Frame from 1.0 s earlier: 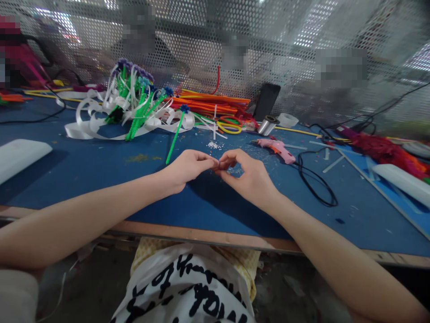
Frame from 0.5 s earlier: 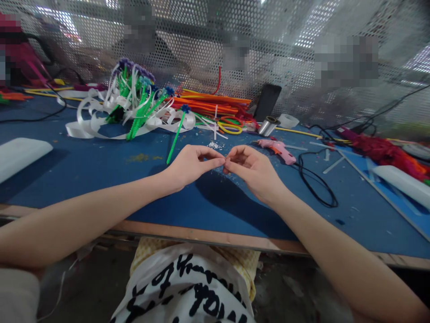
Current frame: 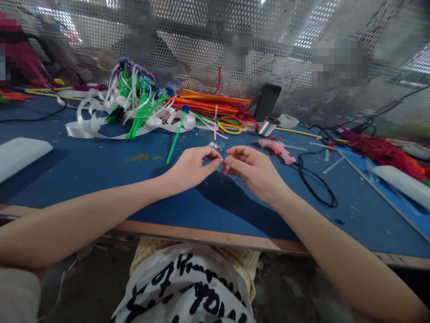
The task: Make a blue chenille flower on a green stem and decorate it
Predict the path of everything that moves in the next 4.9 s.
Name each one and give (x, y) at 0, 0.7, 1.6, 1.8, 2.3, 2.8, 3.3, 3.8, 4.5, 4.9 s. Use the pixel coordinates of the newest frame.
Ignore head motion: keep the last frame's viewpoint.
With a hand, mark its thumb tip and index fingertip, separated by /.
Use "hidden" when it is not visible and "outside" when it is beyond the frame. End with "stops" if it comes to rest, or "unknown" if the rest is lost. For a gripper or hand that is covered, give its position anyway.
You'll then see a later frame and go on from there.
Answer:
thin wire with white bead: (224, 162) (224, 160) (217, 151) (218, 153) (222, 157) (225, 161) (223, 168) (226, 164) stops
left hand: (221, 161)/(221, 164) (223, 158)/(222, 159) (211, 142)/(209, 147) (214, 147)/(211, 151) (218, 151)/(215, 155) (223, 158)/(197, 168) (216, 165)/(199, 168) (218, 162)/(200, 168) (221, 165)/(219, 168) (219, 164)/(225, 161)
right hand: (226, 160)/(228, 154) (221, 172)/(229, 164) (227, 168)/(242, 165) (242, 153)/(258, 155) (228, 162)/(223, 155) (228, 165)/(223, 170) (227, 173)/(233, 183) (234, 167)/(244, 176) (228, 159)/(228, 161) (225, 164)/(225, 169)

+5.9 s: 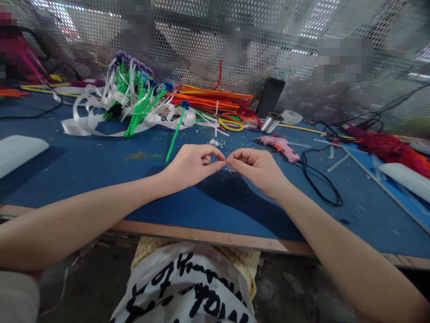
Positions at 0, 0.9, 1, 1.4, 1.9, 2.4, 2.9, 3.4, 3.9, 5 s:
pink hot glue gun: (279, 145) (279, 145) (279, 145) (279, 145) (279, 145) (279, 145) (279, 145) (279, 145) (281, 144) (286, 126)
thin wire with white bead: (226, 161) (226, 162) (225, 162) (226, 160) (224, 161) (224, 161) (224, 162) (224, 162) (235, 182) (229, 179)
left hand: (223, 163)/(221, 163) (219, 163)/(220, 164) (219, 163)/(219, 164) (221, 162)/(219, 163) (221, 161)/(218, 164) (220, 161)/(218, 164) (220, 161)/(218, 164) (217, 161)/(218, 163) (232, 179)/(229, 184) (226, 177)/(223, 181)
right hand: (226, 160)/(226, 166) (234, 155)/(231, 155) (227, 161)/(224, 156) (228, 161)/(226, 163) (227, 164)/(223, 165) (226, 165)/(222, 169) (225, 166)/(222, 167) (230, 155)/(226, 158) (279, 136)/(291, 150) (294, 134)/(293, 126)

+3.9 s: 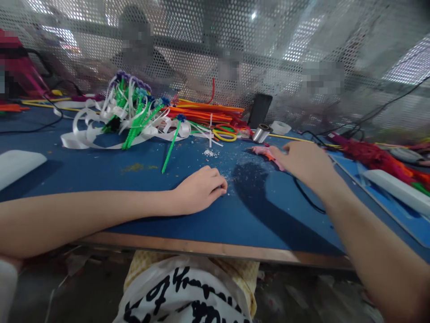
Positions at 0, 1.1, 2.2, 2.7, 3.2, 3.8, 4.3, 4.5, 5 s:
pink hot glue gun: (270, 154) (274, 138) (243, 163) (241, 165) stops
right hand: (268, 148)/(280, 160) (280, 145)/(280, 138) (246, 173)/(253, 171) (245, 174)/(249, 173) stops

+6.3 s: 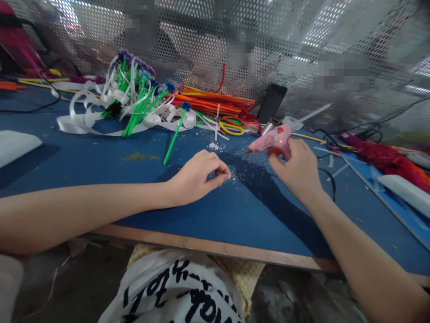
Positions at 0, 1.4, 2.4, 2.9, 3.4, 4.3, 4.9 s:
pink hot glue gun: (275, 140) (273, 153) stops
thin wire with white bead: (233, 178) (233, 178) (228, 169) (227, 164) stops
left hand: (228, 176)/(226, 179) (226, 179)/(227, 181) (222, 167)/(219, 171) (222, 162)/(219, 168) stops
right hand: (268, 153)/(276, 154) (241, 180)/(239, 184) (252, 169)/(252, 171) (277, 138)/(275, 139) unknown

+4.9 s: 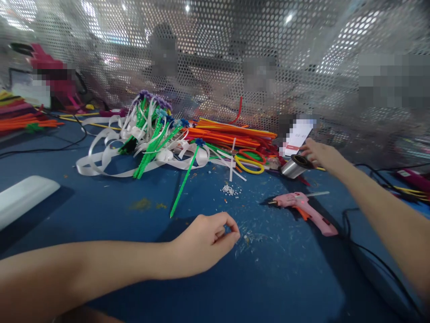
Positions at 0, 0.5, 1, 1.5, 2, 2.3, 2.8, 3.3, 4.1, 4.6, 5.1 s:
thin wire with white bead: (244, 237) (242, 238) (237, 226) (239, 226) (236, 225) (237, 224) (237, 229) (238, 232) (245, 233) (243, 228) (241, 223)
left hand: (237, 235)/(234, 240) (236, 236)/(233, 241) (231, 224)/(229, 231) (233, 225)/(229, 229) (231, 225)/(228, 229) (231, 225)/(228, 228) (232, 229)/(229, 232) (233, 233)/(230, 236) (238, 238)/(234, 239) (235, 233)/(231, 235) (231, 227)/(228, 228)
right hand: (305, 143)/(297, 153) (292, 164)/(295, 155) (269, 229)/(252, 205) (255, 230)/(246, 226) (254, 237)/(249, 238) (262, 232)/(255, 217) (248, 238)/(239, 226) (249, 241)/(244, 229) (255, 227)/(250, 232) (262, 224)/(260, 234) (270, 221)/(269, 235)

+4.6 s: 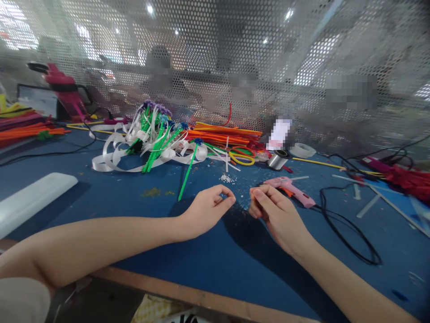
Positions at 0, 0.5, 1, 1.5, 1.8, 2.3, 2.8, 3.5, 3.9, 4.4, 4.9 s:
thin wire with white bead: (241, 196) (239, 192) (235, 189) (235, 190) (236, 193) (237, 195) (239, 199) (240, 204) stops
left hand: (235, 199)/(232, 204) (232, 195)/(229, 199) (228, 190)/(225, 195) (228, 190)/(226, 195) (228, 193)/(227, 197) (230, 195)/(228, 199) (233, 199)/(231, 202) (233, 205)/(234, 209) (231, 203)/(230, 207) (233, 206)/(231, 209) (234, 205)/(232, 210)
right hand: (254, 188)/(254, 198) (260, 185)/(261, 197) (263, 184)/(260, 188) (264, 185)/(260, 183) (250, 201)/(245, 191) (244, 204)/(246, 187) (248, 201)/(246, 204) (248, 202)/(246, 205) (244, 203)/(239, 204) (245, 204)/(241, 205) (246, 204)/(243, 205)

